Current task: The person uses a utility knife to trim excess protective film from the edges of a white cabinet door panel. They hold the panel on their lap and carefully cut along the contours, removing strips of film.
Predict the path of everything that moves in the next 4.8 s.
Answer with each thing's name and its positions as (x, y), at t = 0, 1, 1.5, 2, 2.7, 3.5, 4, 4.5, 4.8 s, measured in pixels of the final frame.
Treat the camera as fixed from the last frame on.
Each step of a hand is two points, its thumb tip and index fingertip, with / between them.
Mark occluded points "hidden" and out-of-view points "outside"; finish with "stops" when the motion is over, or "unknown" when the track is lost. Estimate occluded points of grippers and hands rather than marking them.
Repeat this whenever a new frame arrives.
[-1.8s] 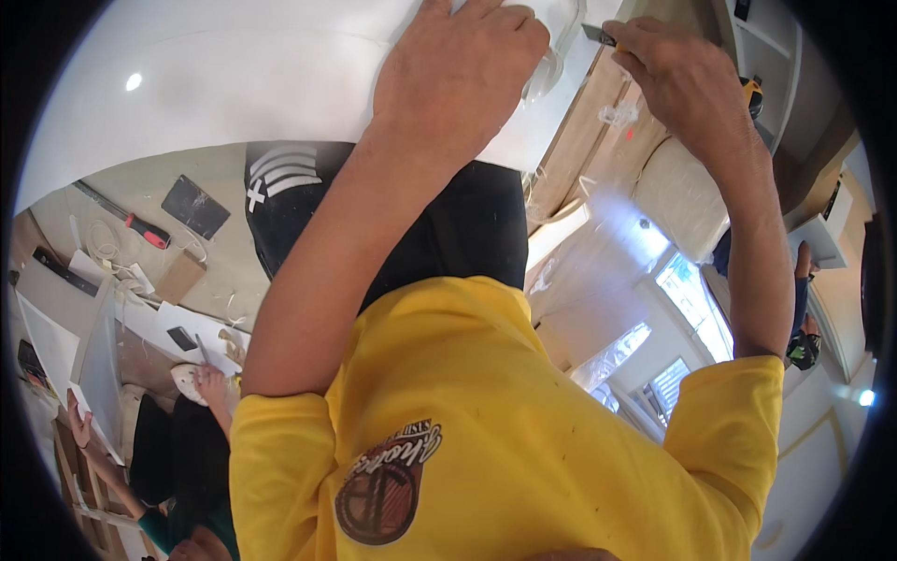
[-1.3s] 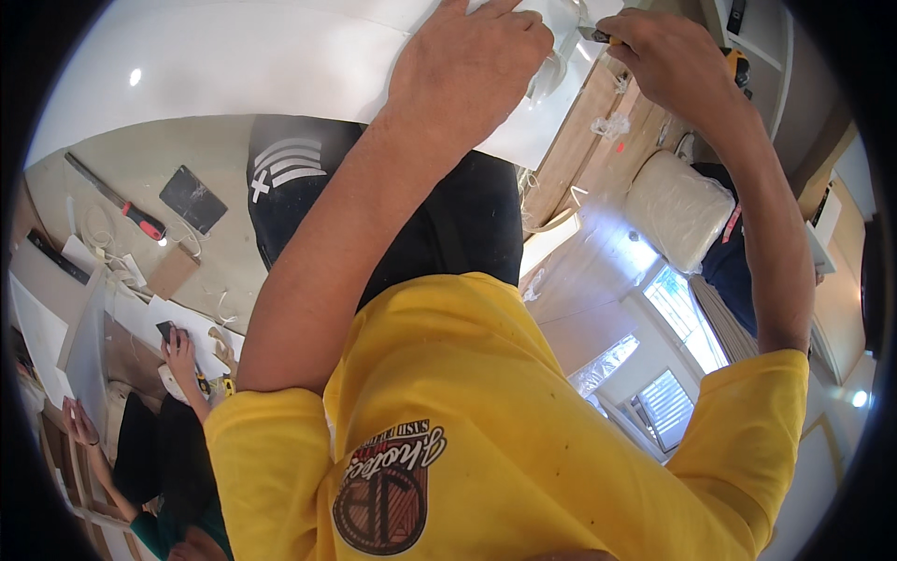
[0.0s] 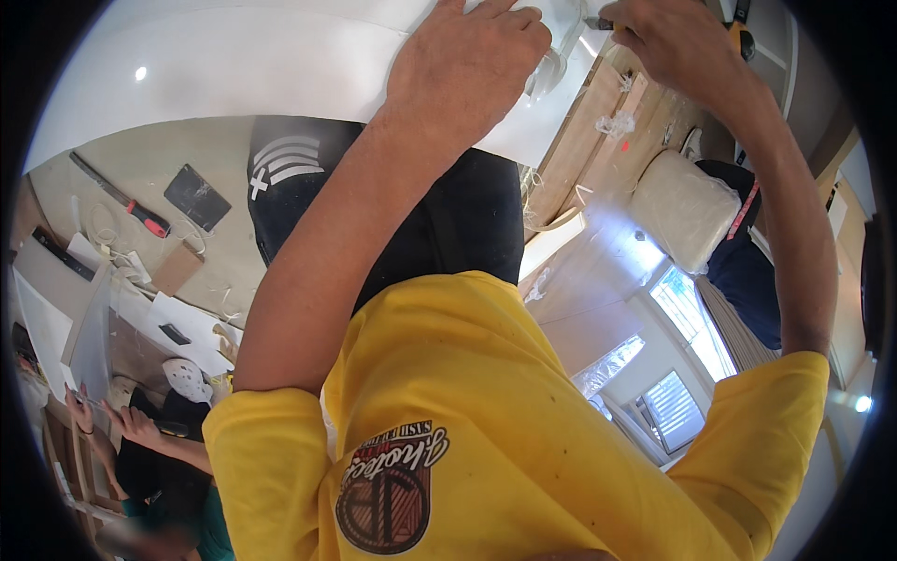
yellow and black utility knife: (614, 25) (592, 15) (599, 16) (560, 107) (518, 196) (554, 146) (566, 22) (620, 36) (613, 34)
strip of clear protective film: (549, 67) (540, 64) (539, 67) (531, 65) (499, 27) (449, 18) (532, 55) (549, 68) (552, 61)
left hand: (522, 53)/(531, 40) (520, 46)/(521, 31) (516, 48)/(520, 32) (515, 51)/(510, 36) outside outside (546, 24)/(521, 9) (522, 49)/(511, 24) (521, 36)/(520, 20)
right hand: (627, 36)/(629, 32) (622, 12)/(622, 10) (618, 11)/(622, 7) (620, 6)/outside (508, 167)/(499, 173) (546, 133)/(534, 137) (552, 14)/(574, 14) (579, 21)/(594, 15) (578, 21)/(597, 14)

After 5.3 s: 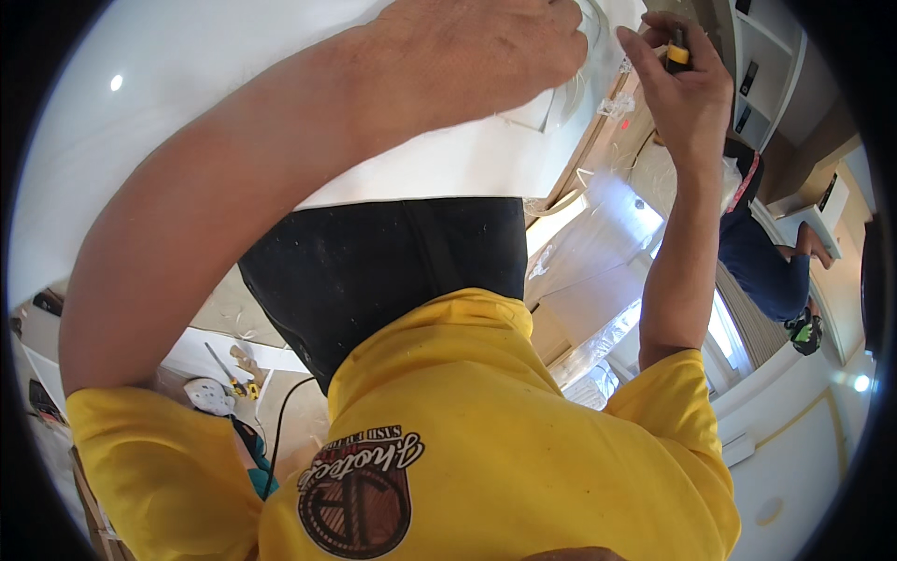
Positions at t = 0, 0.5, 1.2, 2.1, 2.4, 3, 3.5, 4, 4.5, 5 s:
yellow and black utility knife: (678, 58) (690, 88) (700, 125) (725, 104) (734, 97) hidden hidden hidden hidden hidden
strip of clear protective film: (583, 77) (564, 76) (569, 63) (585, 47) (582, 55) stops
left hand: (538, 59)/(531, 41) (562, 38)/(547, 14) (566, 34)/(547, 2) (569, 37)/(551, 11) (567, 37)/(549, 10) (560, 35)/(545, 7) (561, 39)/(543, 10) stops
right hand: (627, 33)/(639, 22) (613, 8)/outside (662, 12)/(658, 8) (629, 19)/(627, 9) (627, 15)/(629, 11) (623, 13)/(625, 12) (626, 17)/(629, 19) (630, 23)/(634, 28) (622, 13)/(626, 19) (625, 26)/(625, 26)

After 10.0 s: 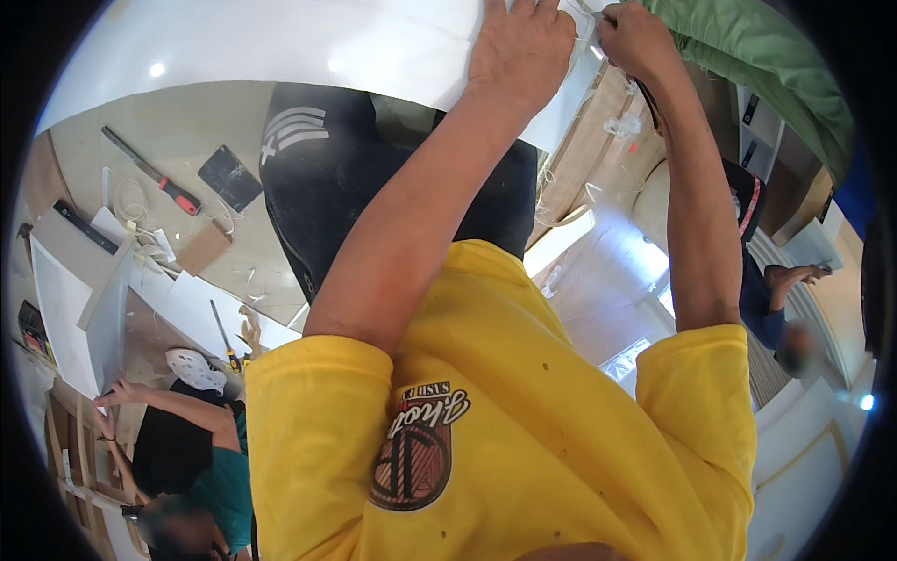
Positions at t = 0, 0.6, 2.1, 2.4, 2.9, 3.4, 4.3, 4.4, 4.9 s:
yellow and black utility knife: (643, 90) (637, 94) (645, 103) (616, 30) (643, 100) (639, 99) (640, 109) (641, 112) (613, 49)
left hand: (563, 39)/(555, 19) (565, 39)/(555, 19) (569, 43)/(563, 26) (568, 42)/(563, 25) (562, 46)/(562, 25) (560, 50)/(564, 29) (563, 59)/(567, 40) (561, 57)/(566, 38) (553, 58)/(559, 43)
right hand: (600, 22)/(608, 30) (604, 26)/(607, 36) (604, 34)/(605, 41) (604, 27)/(609, 32) (602, 33)/(607, 44) (601, 37)/(598, 52) (602, 46)/(604, 66) (604, 48)/(606, 67) (592, 38)/(606, 51)

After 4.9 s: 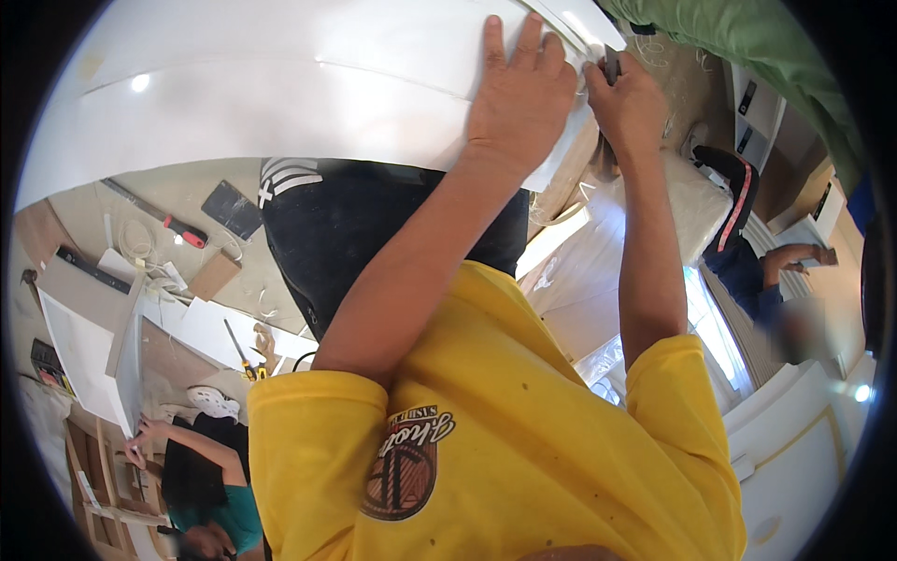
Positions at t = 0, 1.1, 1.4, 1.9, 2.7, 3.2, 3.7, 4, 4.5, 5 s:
yellow and black utility knife: (611, 76) (605, 159) (611, 160) (635, 157) (620, 171) (610, 178) (600, 185) (608, 191) (598, 85) (597, 126)
strip of clear protective film: (580, 73) (566, 100) (571, 97) (573, 92) (574, 94) (569, 98) (568, 98) (565, 91) (563, 97) (530, 53)
left hand: (550, 90)/(556, 72) (541, 117)/(526, 113) (546, 119)/(532, 115) (548, 117)/(533, 114) (547, 116)/(537, 115) (545, 119)/(536, 117) (548, 118)/(536, 116) (546, 116)/(535, 114) (547, 113)/(530, 109) (517, 49)/(506, 16)
right hand: (590, 65)/(603, 76) (584, 101)/(586, 113) (589, 98)/(593, 111) (611, 92)/(613, 105) (594, 97)/(599, 112) (589, 101)/(593, 116) (580, 107)/(585, 124) (582, 121)/(587, 131) (579, 76)/(590, 78) (641, 73)/(630, 78)

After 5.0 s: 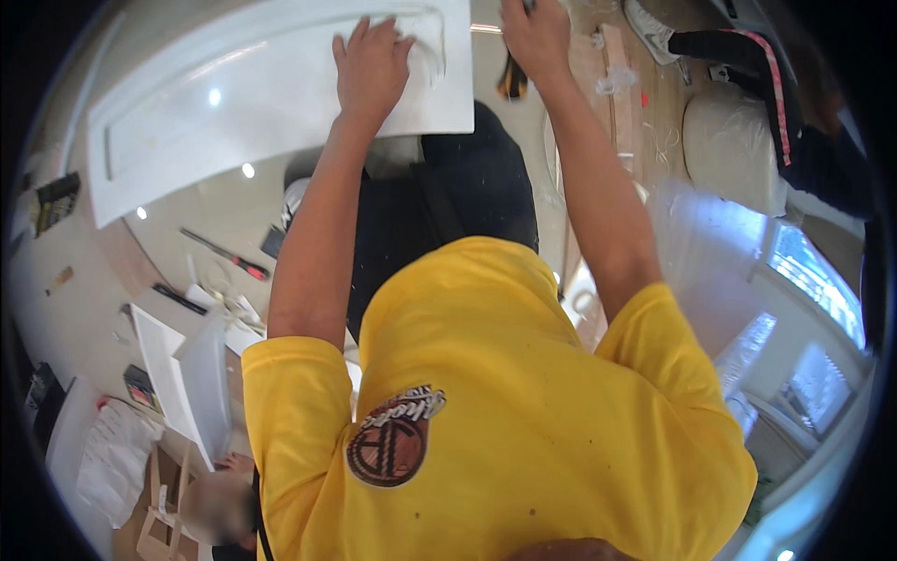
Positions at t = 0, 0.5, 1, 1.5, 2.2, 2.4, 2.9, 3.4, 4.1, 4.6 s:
yellow and black utility knife: (516, 63) (539, 306) hidden hidden hidden hidden hidden hidden hidden hidden
dark gray sandpaper sheet: (275, 243) (275, 243) (275, 243) (275, 243) (292, 226) (315, 222) (306, 318) (353, 309) (384, 222) (435, 217)
left hand: (407, 44)/(392, 29) (406, 51)/(398, 50) (405, 57)/(367, 21) (277, 300)/(277, 297) (311, 232)/(295, 249) (322, 234)/(309, 247) (323, 336)/(312, 327) (357, 342)/(350, 329) (350, 238)/(341, 212) (246, 431)/(176, 391)
right hand: outside/(512, 9) (527, 270)/(531, 269) (516, 256)/(515, 259) (526, 238)/(532, 237) (575, 190)/(574, 189) (601, 166)/(596, 162) (324, 323)/(299, 318) (369, 361)/(340, 337) (402, 296)/(373, 213) (404, 256)/(382, 222)

